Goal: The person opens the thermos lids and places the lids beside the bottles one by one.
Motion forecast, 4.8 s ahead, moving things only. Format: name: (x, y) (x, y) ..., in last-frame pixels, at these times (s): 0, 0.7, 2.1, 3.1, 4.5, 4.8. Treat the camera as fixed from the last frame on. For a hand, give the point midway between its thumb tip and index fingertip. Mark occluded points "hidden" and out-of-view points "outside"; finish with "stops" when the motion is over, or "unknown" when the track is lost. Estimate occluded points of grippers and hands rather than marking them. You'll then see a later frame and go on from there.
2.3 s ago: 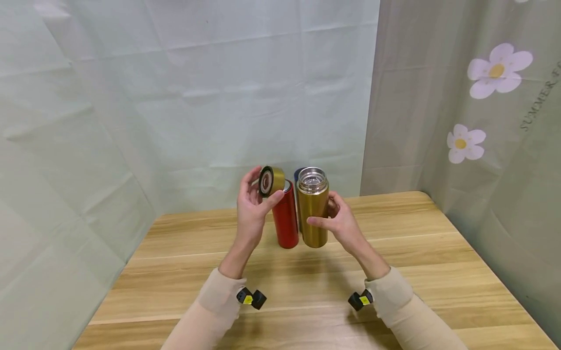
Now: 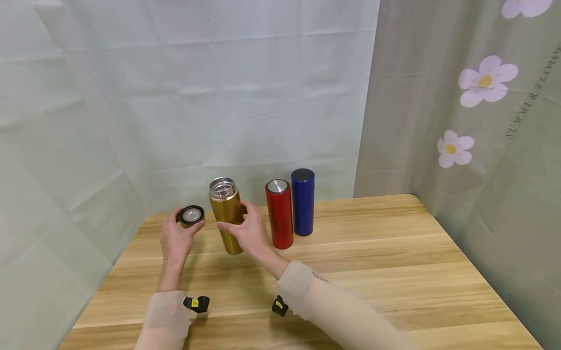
gold thermos bottle: (228, 217) (216, 212) (205, 215) stops
gold thermos lid: (192, 217) (190, 230) (190, 238) stops
left hand: (182, 216) (179, 229) (180, 240) (176, 189) (257, 194) (257, 195)
right hand: (216, 213) (204, 208) (199, 217) (219, 209) (288, 207) (293, 207)

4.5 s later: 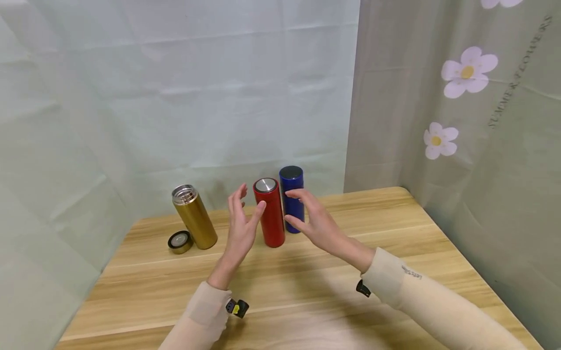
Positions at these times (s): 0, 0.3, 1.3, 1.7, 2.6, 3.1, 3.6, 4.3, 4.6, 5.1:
red thermos bottle: (272, 219) (272, 219) (272, 219) (272, 219) (271, 219) (271, 219) (273, 219) (283, 222) (286, 222) (288, 214)
red thermos lid with silver top: (266, 189) (266, 189) (266, 189) (266, 189) (266, 189) (266, 189) (266, 189) (278, 188) (283, 186) (286, 179)
left hand: (245, 193) (246, 195) (254, 200) (255, 203) (260, 206) (262, 209) (263, 208) (275, 211) (280, 210) (283, 204)
right hand: (276, 206) (281, 206) (289, 198) (287, 190) (277, 186) (275, 187) (279, 187) (291, 184) (293, 183) (290, 176)

